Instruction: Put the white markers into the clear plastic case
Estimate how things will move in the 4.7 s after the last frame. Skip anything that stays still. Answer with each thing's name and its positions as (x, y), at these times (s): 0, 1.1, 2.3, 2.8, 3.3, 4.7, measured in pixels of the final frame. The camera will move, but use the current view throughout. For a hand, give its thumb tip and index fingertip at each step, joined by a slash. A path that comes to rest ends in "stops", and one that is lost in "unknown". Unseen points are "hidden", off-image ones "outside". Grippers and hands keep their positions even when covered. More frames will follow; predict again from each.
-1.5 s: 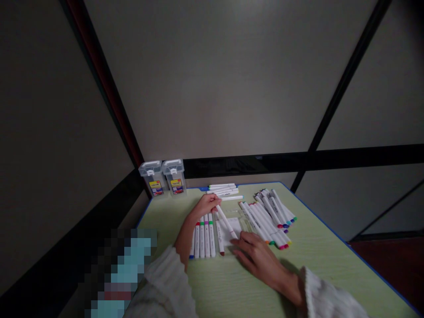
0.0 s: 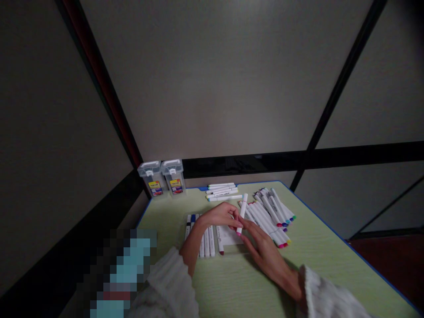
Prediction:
white marker with pink cap: (242, 214) (236, 220) (226, 231) stops
left hand: (245, 228)/(238, 224) (236, 208)/(228, 205) (228, 211)/(221, 208) (225, 211)/(219, 210) (224, 210)/(219, 209) (223, 215)/(219, 210)
right hand: (243, 237)/(236, 219) (242, 244)/(234, 232) (233, 258)/(223, 249) (232, 257)/(221, 247) (233, 257)/(223, 252) (233, 256)/(223, 251)

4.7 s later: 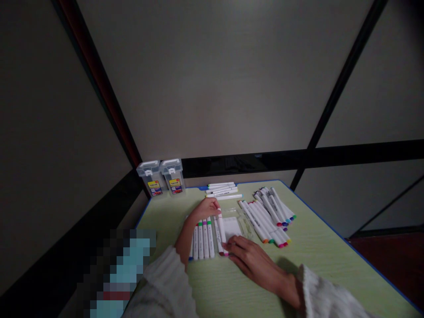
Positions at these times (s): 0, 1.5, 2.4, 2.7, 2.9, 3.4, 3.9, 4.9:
left hand: (223, 214)/(218, 210) (223, 216)/(220, 215) (221, 217)/(220, 214) (217, 213)/(215, 213) (217, 213)/(215, 213) (214, 209)/(215, 210) (211, 202)/(212, 195) (212, 204)/(213, 200)

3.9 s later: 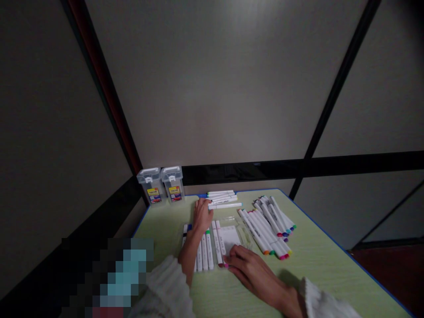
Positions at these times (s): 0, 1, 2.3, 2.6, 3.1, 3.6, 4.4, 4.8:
left hand: (210, 210)/(212, 203) (212, 213)/(213, 208) (212, 207)/(213, 206) (209, 204)/(210, 203) (203, 197)/(203, 201) (202, 195)/(201, 203) stops

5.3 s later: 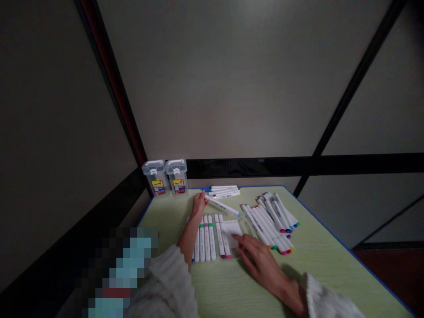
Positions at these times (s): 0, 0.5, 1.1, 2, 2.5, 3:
white marker with light blue cap: (223, 206) (226, 213) (228, 219) (229, 229) (228, 232) (227, 232)
left hand: (207, 188)/(206, 198) (214, 190)/(212, 198) (218, 196)/(216, 202) (226, 207)/(224, 210) (228, 214)/(227, 211) (229, 216)/(225, 214)
right hand: (241, 250)/(231, 239) (245, 244)/(241, 230) (244, 245)/(238, 232) (238, 256)/(230, 245) (235, 258)/(227, 248) (234, 259)/(227, 254)

